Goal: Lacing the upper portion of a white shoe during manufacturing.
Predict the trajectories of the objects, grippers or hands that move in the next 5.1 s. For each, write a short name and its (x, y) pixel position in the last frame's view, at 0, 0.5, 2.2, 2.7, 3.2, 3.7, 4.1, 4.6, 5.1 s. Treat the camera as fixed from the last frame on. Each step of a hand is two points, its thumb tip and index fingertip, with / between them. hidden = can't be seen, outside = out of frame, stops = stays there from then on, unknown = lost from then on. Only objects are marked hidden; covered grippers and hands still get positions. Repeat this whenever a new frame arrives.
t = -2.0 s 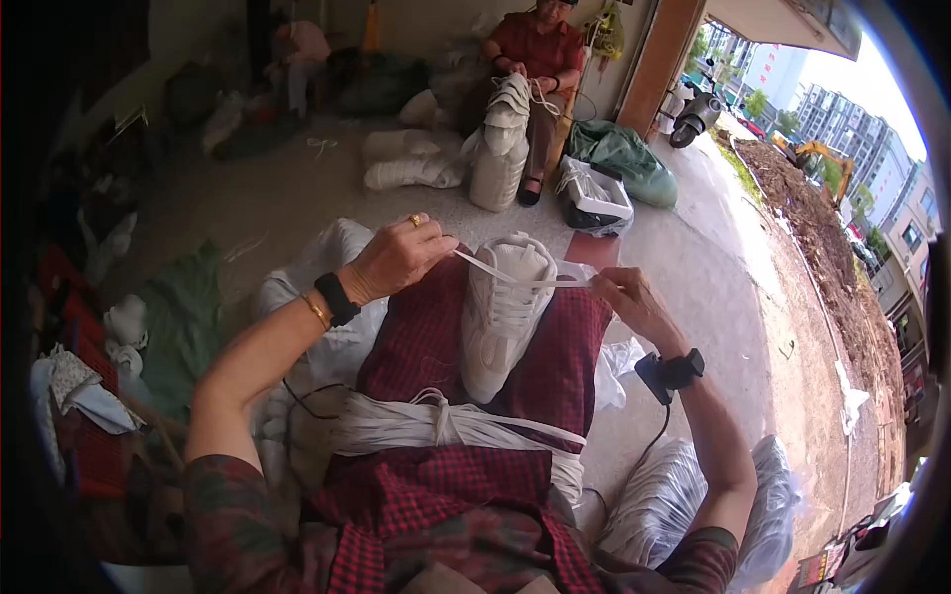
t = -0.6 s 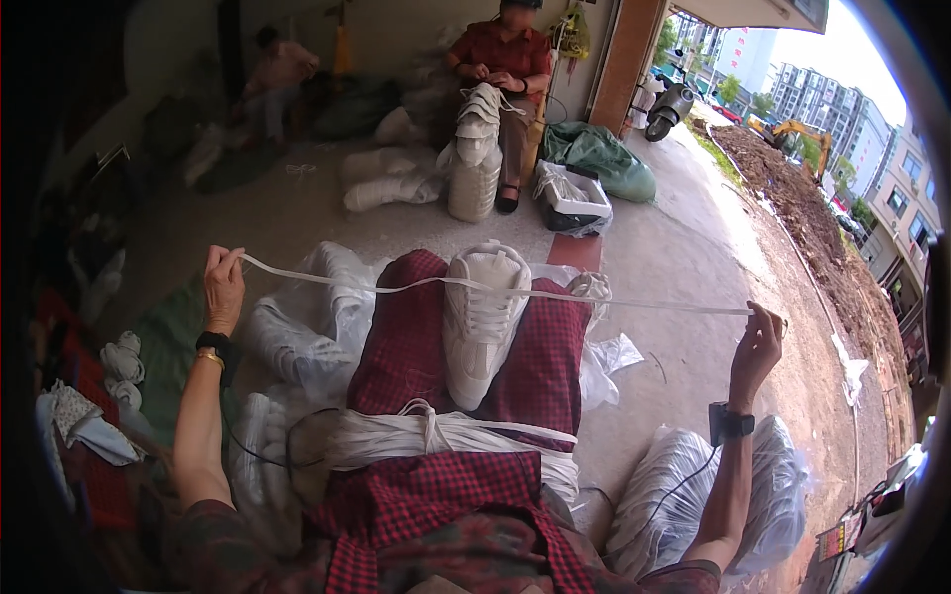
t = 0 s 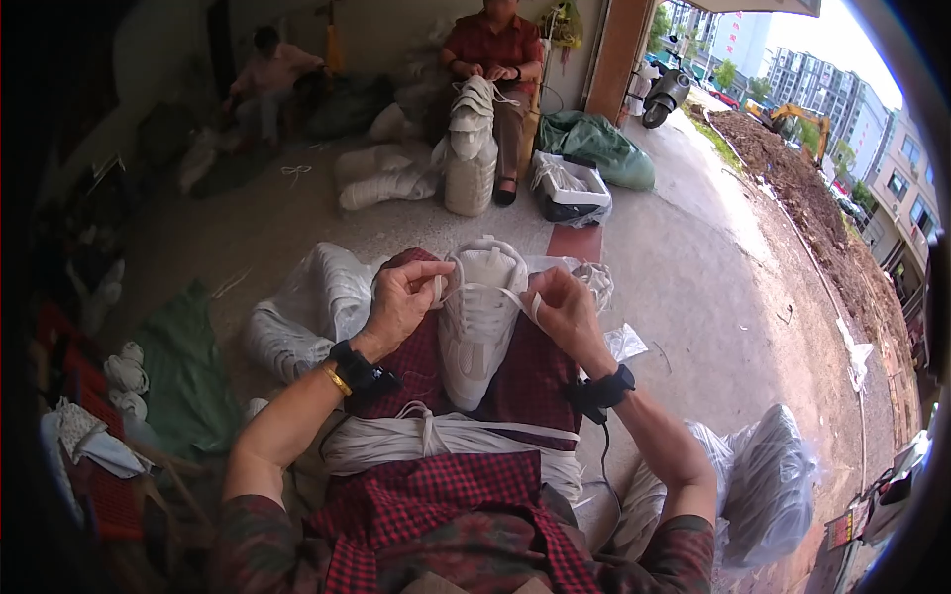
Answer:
left hand: (441, 281)/(449, 272) (428, 278)/(432, 269) (449, 277)/(467, 265) (443, 280)/(451, 286) (488, 274)/(481, 279) (498, 221)/(494, 244) (504, 205)/(511, 227) (489, 279)/(503, 270) (475, 249)/(474, 248)
right hand: (525, 293)/(532, 297) (523, 293)/(532, 295) (526, 285)/(522, 285) (504, 273)/(519, 276) (515, 233)/(502, 251) (519, 222)/(513, 227) (499, 267)/(498, 263) (538, 246)/(511, 273) (572, 240)/(540, 263)

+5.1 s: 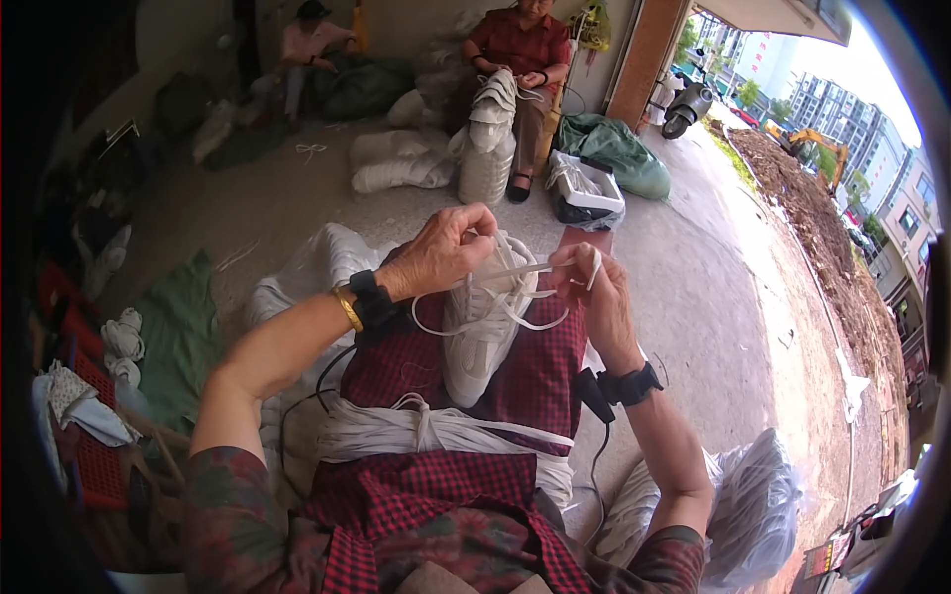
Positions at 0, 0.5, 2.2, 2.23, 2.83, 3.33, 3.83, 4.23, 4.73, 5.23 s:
flat white shoelace: (496, 293) (496, 287) (492, 286) (494, 286) (502, 297) (504, 298) (489, 286) (485, 288) (473, 292) (475, 301)
left hand: (489, 243)/(488, 242) (369, 210)/(377, 213) (425, 228)/(430, 220) (442, 231)/(448, 225) (508, 272)/(511, 266) (509, 276)/(513, 270) (459, 217)/(455, 213) (417, 242)/(426, 238) (459, 264)/(467, 260) (464, 273)/(472, 264)
right hand: (589, 243)/(554, 263) (641, 304)/(643, 291) (569, 291)/(566, 289) (561, 291)/(560, 289) (543, 289)/(546, 281) (534, 290)/(537, 277) (545, 289)/(533, 268) (574, 293)/(559, 254) (504, 250)/(486, 214) (498, 276)/(479, 244)

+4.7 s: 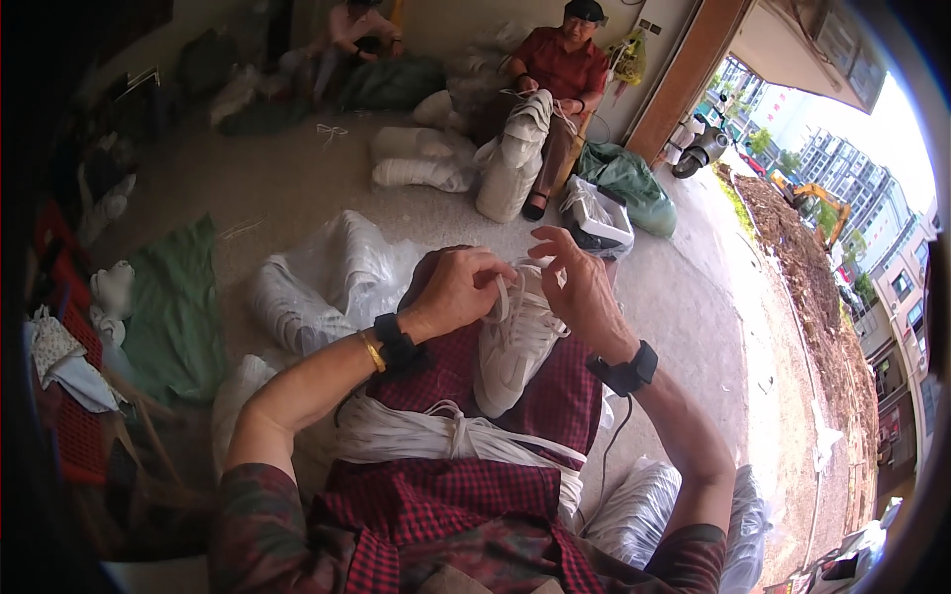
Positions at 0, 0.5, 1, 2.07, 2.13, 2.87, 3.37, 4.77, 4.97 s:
white shoe upper: (516, 336) (513, 340) (514, 340) (524, 330) (524, 330) (519, 336) (617, 273) (571, 309) hidden
flat white shoelace: (519, 309) (516, 317) (515, 313) (533, 307) (533, 307) (526, 315) (634, 264) (594, 293) hidden
white shoe upper: hidden hidden hidden hidden hidden hidden (513, 340) (438, 251) (506, 306)
left hand: (503, 279)/(510, 276) (506, 288)/(515, 281) (501, 275)/(496, 276) (454, 289)/(473, 270) (463, 291)/(483, 272) (459, 292)/(480, 272) (469, 277)/(487, 266) (389, 173)/(424, 176) (490, 218)/(499, 228)
right hand: (552, 273)/(543, 237) (539, 296)/(527, 263) (546, 291)/(541, 269) outside outside (539, 286)/(548, 269) (627, 278)/(646, 239) (627, 255)/(620, 266) (543, 285)/(537, 273)

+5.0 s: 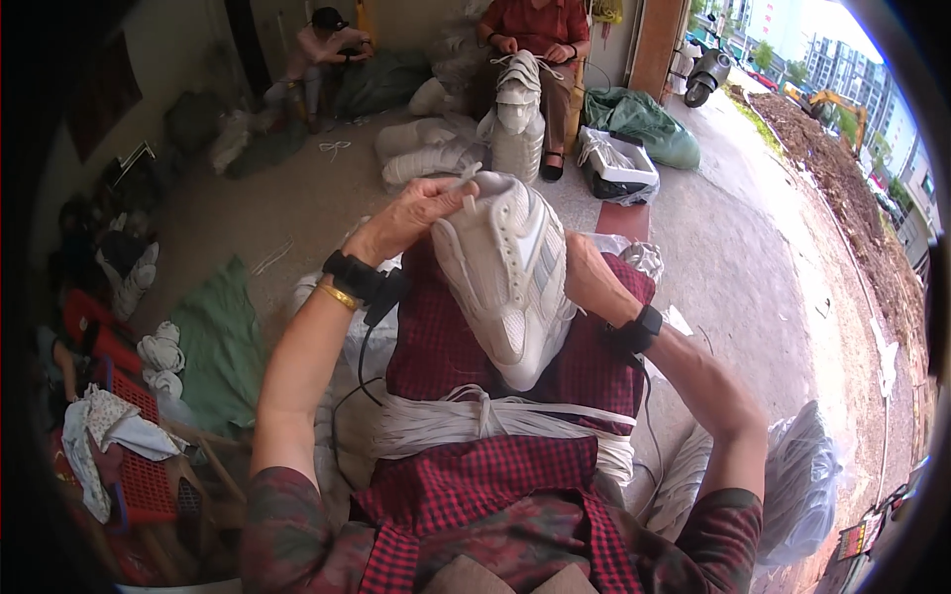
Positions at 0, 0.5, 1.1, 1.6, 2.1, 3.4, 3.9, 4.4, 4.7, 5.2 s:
white shoe upper: (505, 275) (523, 301) stops
flat white shoelace: hidden hidden hidden (529, 394) (553, 206) (569, 422) (577, 385) (585, 384) stops
left hand: (469, 191)/(488, 198) (544, 232)/(527, 230) (478, 234)/(469, 206) (524, 392)/(515, 403) (267, 174)/(281, 233) (554, 371)/(527, 377) (525, 321)/(525, 314) (516, 315)/(507, 306) stops
right hand: (547, 244)/(539, 233) (547, 281)/(550, 244) (540, 355)/(540, 312) (547, 387)/(542, 384) (790, 304)/(789, 306) (560, 367)/(561, 375) (546, 322)/(550, 323) (556, 318)/(563, 314) (555, 317)/(562, 316) (547, 311)/(565, 321)

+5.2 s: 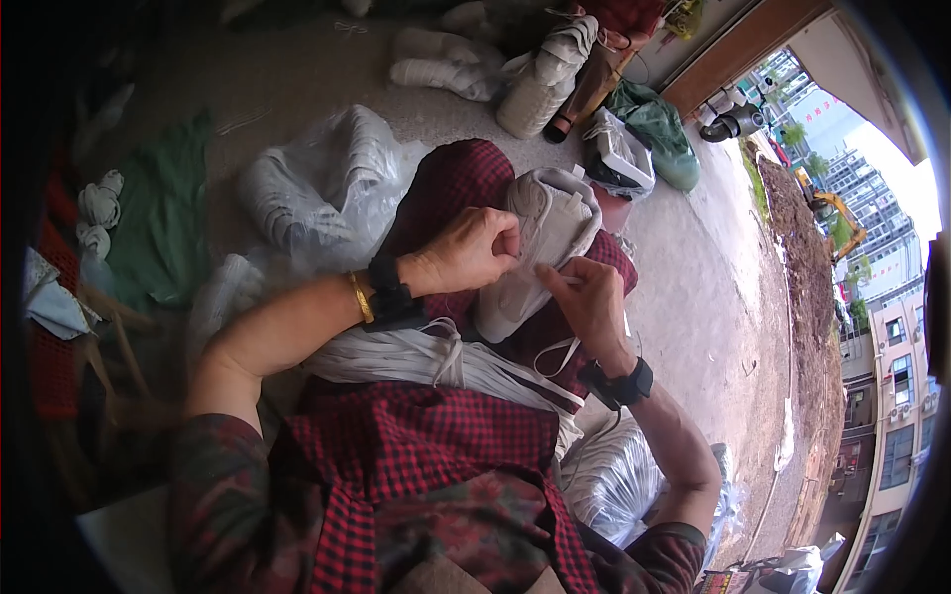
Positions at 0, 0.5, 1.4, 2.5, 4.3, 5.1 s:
flat white shoelace: (556, 355) (550, 357) (543, 356) (468, 239) (620, 393) (529, 269)
left hand: (511, 262)/(505, 251) (510, 258)/(505, 249) (514, 263)/(514, 255) (177, 115)/(178, 108) unknown
right hand: (542, 270)/(552, 287) (550, 283)/(560, 290) (535, 277)/(541, 278) (542, 292)/(548, 278) (810, 505)/(812, 508) (571, 271)/(570, 264)

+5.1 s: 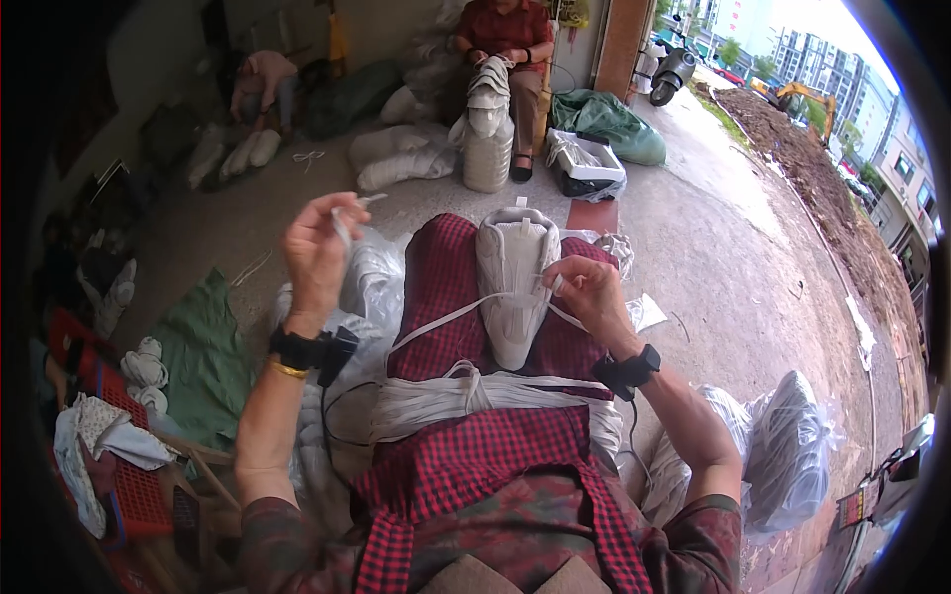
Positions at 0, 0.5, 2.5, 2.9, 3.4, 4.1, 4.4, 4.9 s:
flat white shoelace: (511, 296) (511, 296) (562, 329) (548, 311) (532, 302) (524, 300) (526, 304) (536, 308)
left hand: (344, 212)/(346, 199) (481, 289)/(477, 289) (503, 296)/(516, 278) (492, 294)/(508, 283) (490, 290)/(502, 284) (491, 287)/(495, 275) (492, 288)/(500, 281) (499, 287)/(491, 279)
right hand: (554, 282)/(551, 277) (550, 303)/(554, 299) (553, 302)/(537, 279) (558, 303)/(541, 283) (552, 300)/(549, 291) (548, 297)/(545, 285) (553, 300)/(550, 285) (551, 294)/(543, 289)

